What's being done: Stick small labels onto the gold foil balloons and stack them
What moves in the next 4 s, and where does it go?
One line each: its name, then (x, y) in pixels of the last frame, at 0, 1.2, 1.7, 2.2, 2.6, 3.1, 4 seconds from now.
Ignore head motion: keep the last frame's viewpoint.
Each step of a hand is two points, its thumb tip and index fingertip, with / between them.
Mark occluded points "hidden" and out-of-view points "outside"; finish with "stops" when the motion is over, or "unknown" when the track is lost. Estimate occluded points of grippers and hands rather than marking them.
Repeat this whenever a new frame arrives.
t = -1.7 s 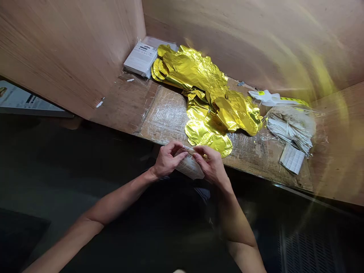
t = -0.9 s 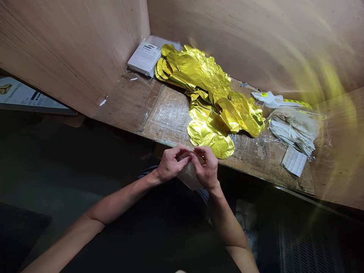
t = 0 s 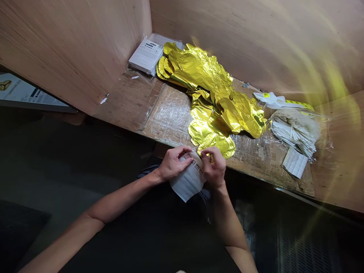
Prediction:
white sheet of small labels: (188, 179) (186, 176) (184, 176) (192, 164) (193, 169) stops
gold foil balloon: (208, 129) (209, 122) (208, 122) (244, 114) stops
left hand: (245, 162)/(246, 155) (245, 166)/(252, 168) (248, 163)/(254, 165) (243, 149)/(242, 141) (246, 157)/(245, 154) stops
right hand: (256, 154)/(254, 154) (264, 143)/(266, 147) (272, 138)/(275, 146) (263, 160)/(263, 150) (260, 163)/(255, 158) (256, 161)/(255, 165) (255, 161)/(253, 161)

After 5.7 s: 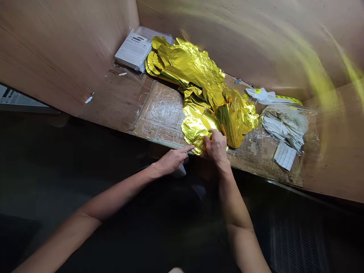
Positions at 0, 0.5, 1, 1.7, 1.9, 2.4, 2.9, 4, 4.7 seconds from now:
white sheet of small labels: (180, 171) (182, 171) (185, 161) (185, 164) (184, 165) (184, 166) (184, 168) (176, 175) (186, 168)
gold foil balloon: (200, 125) (199, 122) (237, 107) (237, 107) (237, 107) (237, 107) (237, 107) (237, 107) hidden
gold foil balloon: hidden hidden (203, 127) (203, 127) (203, 127) (203, 127) (203, 127) (201, 126) (237, 108)
left hand: (236, 161)/(238, 167) (240, 163)/(240, 169) (238, 153)/(239, 144) (237, 152)/(235, 151) (237, 153)/(234, 152) (237, 156)/(234, 153) (236, 155)/(233, 154) (235, 163)/(238, 168) (241, 160)/(244, 156)
right hand: (255, 140)/(256, 137) (255, 139)/(259, 146) unknown

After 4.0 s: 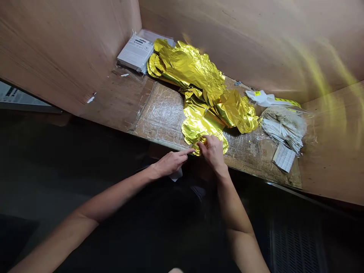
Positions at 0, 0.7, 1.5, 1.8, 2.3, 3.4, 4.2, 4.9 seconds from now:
white sheet of small labels: (176, 174) (186, 168) (184, 162) (184, 166) (187, 174) (172, 179) (175, 175) (176, 173)
gold foil balloon: (202, 127) (238, 109) (240, 110) (240, 110) (240, 110) (240, 110) (240, 110) hidden
left hand: (235, 164)/(238, 168) (241, 160)/(244, 157) (240, 156)/(241, 154) (244, 163)/(243, 164) (242, 162)/(243, 163) (241, 166)/(241, 170) (242, 164)/(240, 168) (243, 162)/(243, 164)
right hand: (254, 143)/(254, 141) (314, 112)/(302, 125) (245, 162)/(247, 152) (248, 165)/(248, 166) (250, 164)/(247, 164) (250, 145)/(250, 146) (256, 139)/(260, 145) unknown

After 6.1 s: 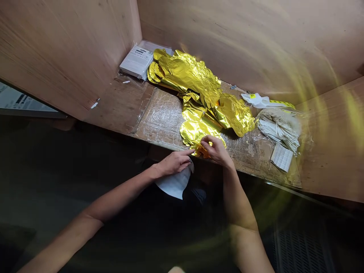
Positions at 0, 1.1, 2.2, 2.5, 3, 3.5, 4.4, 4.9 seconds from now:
white sheet of small labels: (175, 182) (183, 170) (183, 174) (188, 170) (185, 172) (184, 175) (184, 175) (174, 185)
gold foil balloon: (200, 129) (228, 114) (232, 115) stops
left hand: (241, 165)/(240, 169) (239, 154)/(238, 157) (241, 155)/(243, 156) (240, 155)/(240, 156) (239, 151)/(239, 154) (239, 151)/(238, 155) (239, 152)/(238, 156) (240, 164)/(240, 166)
right hand: (255, 144)/(255, 147) (287, 129)/(282, 127) (244, 157)/(242, 155) (245, 157)/(244, 156) (245, 160)/(240, 155) (244, 162)/(239, 158) (244, 161)/(239, 157) (249, 145)/(249, 146)

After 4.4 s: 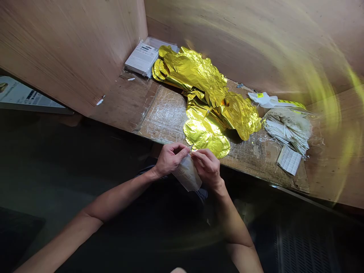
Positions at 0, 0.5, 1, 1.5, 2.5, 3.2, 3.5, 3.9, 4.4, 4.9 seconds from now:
white sheet of small labels: (187, 173) (177, 181) (180, 180) (180, 180) (189, 165) (188, 169) (187, 170) (186, 168) (188, 168) (191, 167)
gold foil balloon: (204, 132) (204, 128) (204, 127) (201, 126) (234, 111) stops
left hand: (243, 152)/(242, 155) (243, 163)/(243, 165) (244, 165)/(243, 167) (245, 164)/(243, 166) (246, 155)/(248, 155) (245, 157)/(249, 157) (243, 157)/(248, 156) (237, 157)/(243, 155) (236, 165)/(244, 168) (240, 167)/(247, 168)
right hand: (247, 160)/(242, 157) (253, 145)/(252, 146) (256, 142)/(258, 146) (258, 140)/(264, 147) (250, 153)/(250, 154) (250, 156)/(250, 156) (249, 158)/(250, 159) (259, 151)/(259, 153) (258, 141)/(261, 144) (256, 143)/(260, 148)

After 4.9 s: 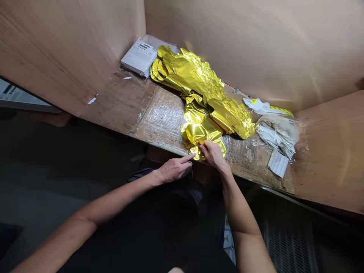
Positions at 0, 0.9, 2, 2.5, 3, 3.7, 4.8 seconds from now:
white sheet of small labels: (185, 171) (190, 156) (180, 164) (182, 163) (173, 171) (174, 162) (196, 159)
gold foil balloon: (199, 130) (232, 107) (233, 112) (233, 112) (233, 112) (233, 112) hidden
gold foil balloon: hidden (201, 130) (201, 130) (201, 130) (201, 129) (201, 129) (236, 117)
left hand: (236, 171)/(244, 172) (231, 156)/(237, 157) (245, 156)/(245, 156) (247, 155)/(244, 159) (241, 160)/(241, 162) (237, 166)/(237, 169) (248, 161)/(252, 139)
right hand: (253, 147)/(257, 153) (310, 118)/(301, 125) (250, 160)/(249, 154) (252, 159)/(246, 157) (255, 150)/(255, 153) (254, 145)/(256, 152) (261, 173)/(263, 171)

